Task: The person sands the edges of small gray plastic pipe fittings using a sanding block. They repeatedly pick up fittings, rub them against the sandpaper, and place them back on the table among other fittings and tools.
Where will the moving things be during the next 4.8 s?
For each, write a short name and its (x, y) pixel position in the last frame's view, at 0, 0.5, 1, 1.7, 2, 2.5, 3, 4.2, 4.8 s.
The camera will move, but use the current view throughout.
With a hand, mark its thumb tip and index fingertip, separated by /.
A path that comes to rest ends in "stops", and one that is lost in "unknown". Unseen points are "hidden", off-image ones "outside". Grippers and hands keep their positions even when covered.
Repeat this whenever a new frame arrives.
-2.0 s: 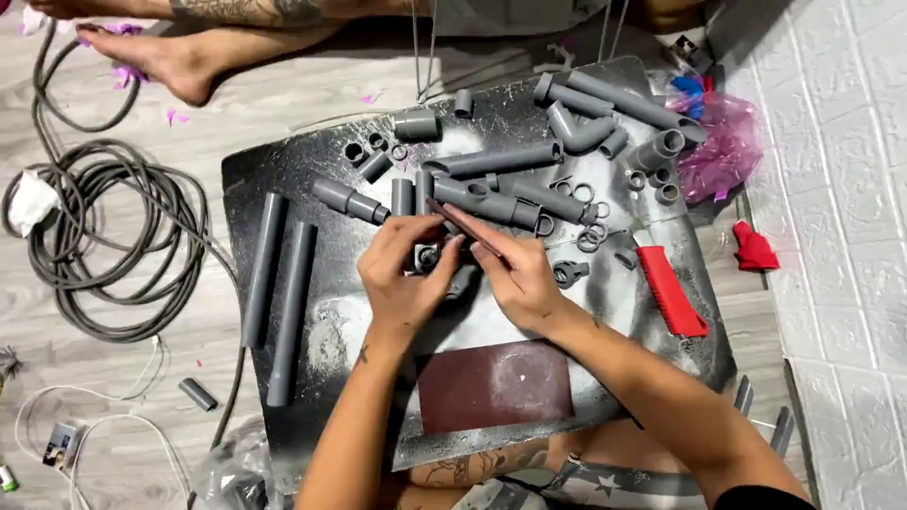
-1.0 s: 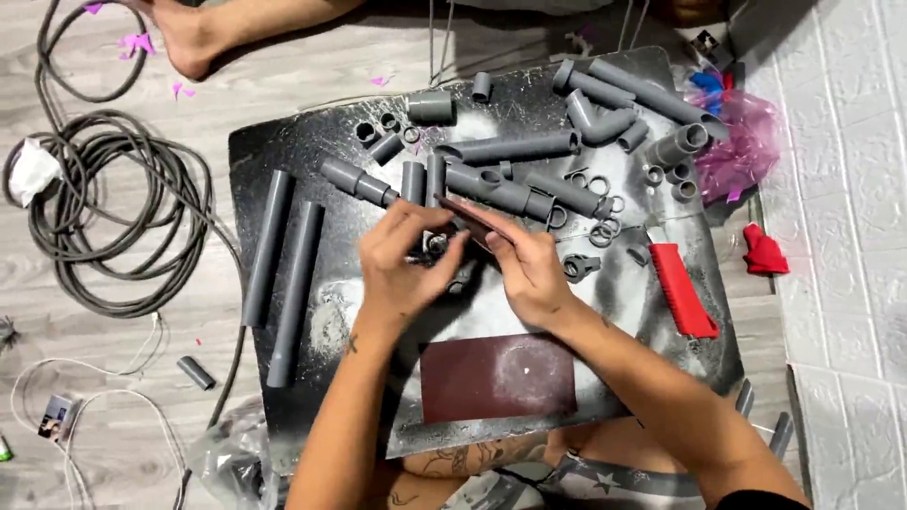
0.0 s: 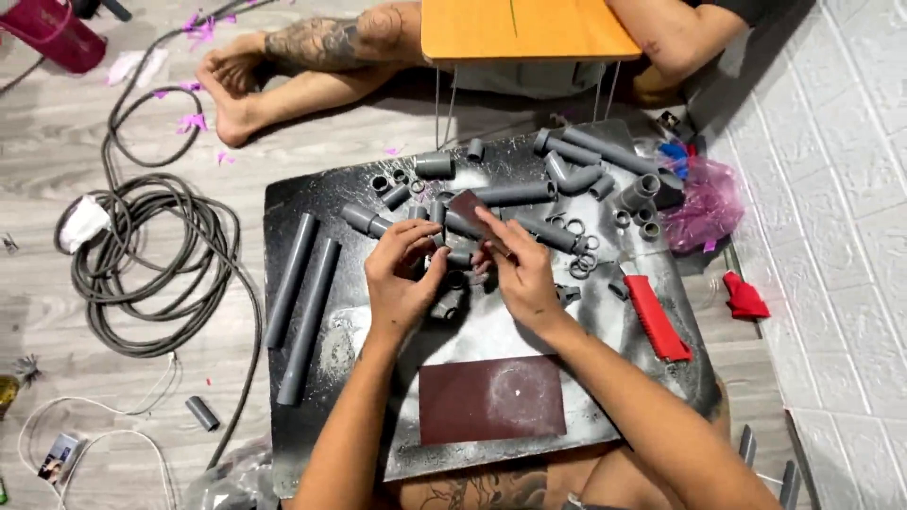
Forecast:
small maroon sanding block: (475, 217) (464, 235) (456, 236) (455, 235) (457, 233) (456, 242) (452, 236) (460, 238) (457, 245)
small gray plastic pipe ring: (438, 241) (452, 241) (450, 248) (460, 254) (463, 255) (449, 249) (460, 256) (453, 250) (445, 249)
left hand: (442, 245)/(438, 228) (456, 249)/(444, 231) (457, 254)/(449, 243) (465, 263)/(458, 250) (468, 264)/(461, 250) (449, 254)/(444, 240) (465, 265)/(457, 252) (459, 257)/(447, 242) (449, 256)/(440, 244)
right hand: (493, 239)/(477, 211) (473, 258)/(466, 230) (474, 255)/(455, 232) (478, 257)/(456, 233) (482, 252)/(459, 230) (473, 261)/(451, 235) (476, 259)/(454, 237) (474, 261)/(457, 229) (477, 262)/(456, 236)

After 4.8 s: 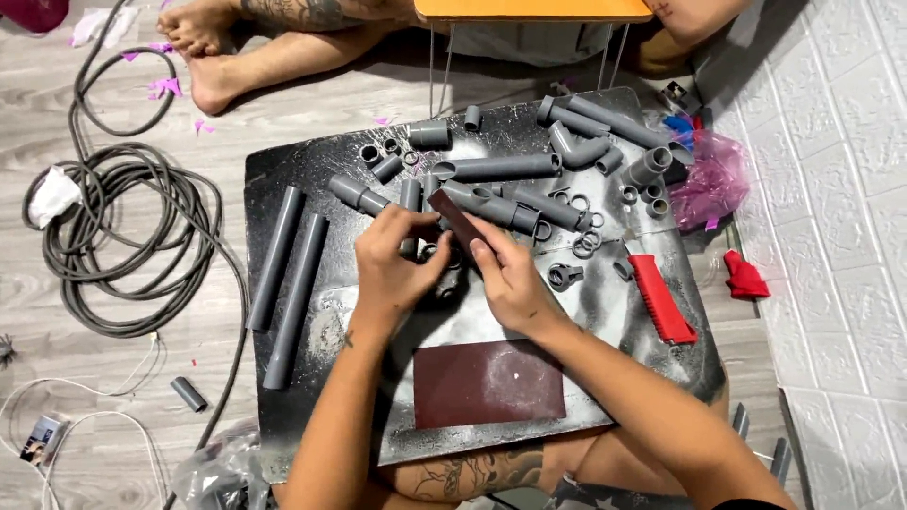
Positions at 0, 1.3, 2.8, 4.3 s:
small maroon sanding block: (456, 221) (457, 217) (479, 221) (463, 206)
small gray plastic pipe ring: (444, 225) (451, 228) hidden (480, 219)
left hand: (447, 233)/(438, 220) (455, 236)/(450, 225) (461, 232)/(459, 216) (459, 231)/(463, 199)
right hand: (478, 239)/(455, 212) (478, 235)/(452, 208) (463, 231)/(474, 220) (474, 229)/(466, 225)

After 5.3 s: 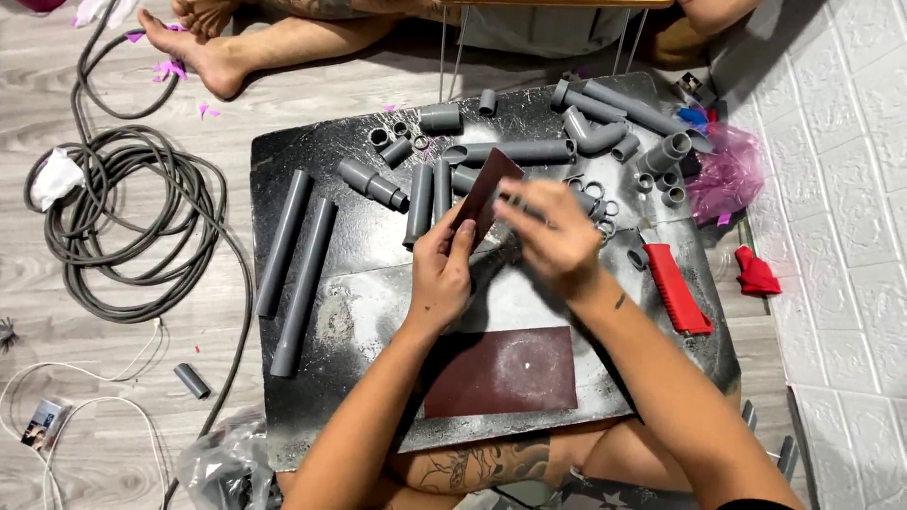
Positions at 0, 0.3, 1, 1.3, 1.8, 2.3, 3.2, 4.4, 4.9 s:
small gray plastic pipe ring: (503, 200) (482, 226) (487, 227) (505, 205) (497, 196) (496, 202) (501, 198) (492, 202) (489, 205)
left hand: (465, 218)/(481, 188) (463, 219)/(474, 188) (453, 212)/(464, 182) (445, 208)/(454, 176) (478, 219)/(489, 182) (483, 230)/(484, 183) (486, 237)/(485, 186) (490, 235)/(479, 179) (490, 232)/(476, 179)
right hand: (519, 217)/(492, 206) (488, 239)/(472, 234) (509, 246)/(476, 237) (517, 225)/(498, 219) (501, 205)/(496, 201) (493, 210)/(493, 202) (497, 213)/(504, 199) (493, 218)/(494, 202) (490, 224)/(493, 206)

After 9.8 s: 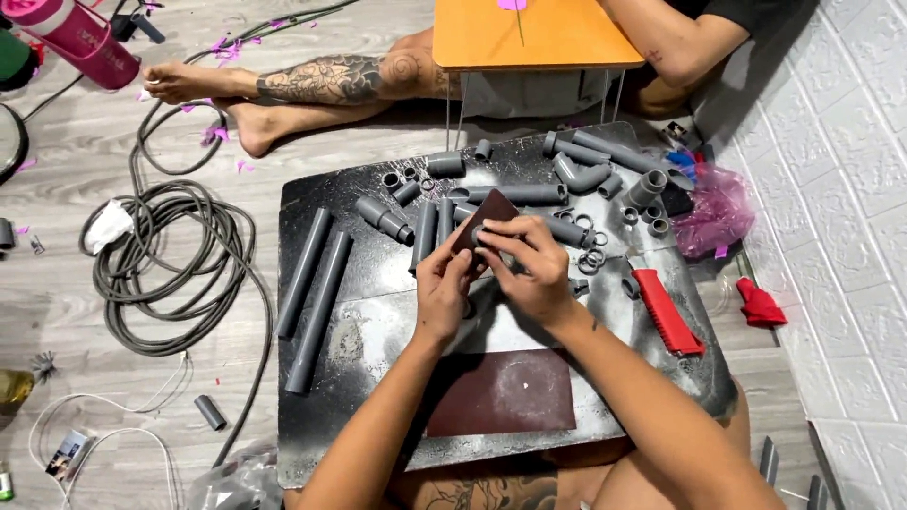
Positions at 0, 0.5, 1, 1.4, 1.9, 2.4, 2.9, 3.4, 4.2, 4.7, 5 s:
small maroon sanding block: (485, 224) (483, 227) (471, 231) (471, 230) (462, 234) (466, 236) (464, 234) (479, 232) (469, 232) stops
left hand: (468, 251)/(471, 220) (463, 245)/(479, 219) (461, 246)/(477, 213) (461, 245)/(476, 210) (450, 242)/(466, 213) (440, 243)/(458, 222) (439, 236)/(457, 225) (451, 239)/(470, 239) (441, 235)/(470, 237) (460, 248)/(472, 209) (464, 249)/(478, 202)
right hand: (477, 245)/(477, 235) (483, 243)/(478, 238) (481, 242)/(471, 240) (482, 259)/(474, 244) (478, 256)/(475, 239) (487, 257)/(477, 248) (491, 255)/(477, 253) (482, 262)/(470, 266) (489, 245)/(483, 248) (486, 247)/(478, 234) (474, 258)/(472, 246)

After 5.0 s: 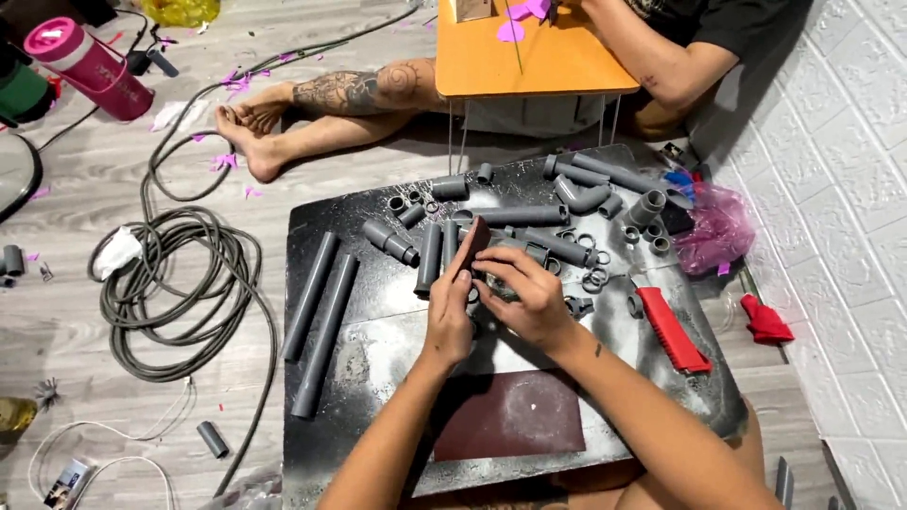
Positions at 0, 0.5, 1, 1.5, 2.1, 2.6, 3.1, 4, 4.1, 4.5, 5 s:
left hand: (464, 269)/(478, 223) (467, 271)/(489, 236) (463, 271)/(487, 238) (467, 272)/(489, 242) (461, 272)/(487, 256) (458, 263)/(488, 259) (454, 258)/(470, 278) (455, 259)/(470, 282) (450, 262)/(465, 284) (449, 257)/(460, 288) (462, 255)/(479, 285)
right hand: (475, 278)/(472, 266) (486, 269)/(486, 258) (478, 275)/(477, 267) (476, 278)/(472, 271) (478, 276)/(479, 268) (479, 272)/(480, 263) (489, 262)/(490, 253) (486, 267)/(489, 259) (484, 275)/(487, 266) (490, 268)/(494, 261) (487, 272)/(493, 261)

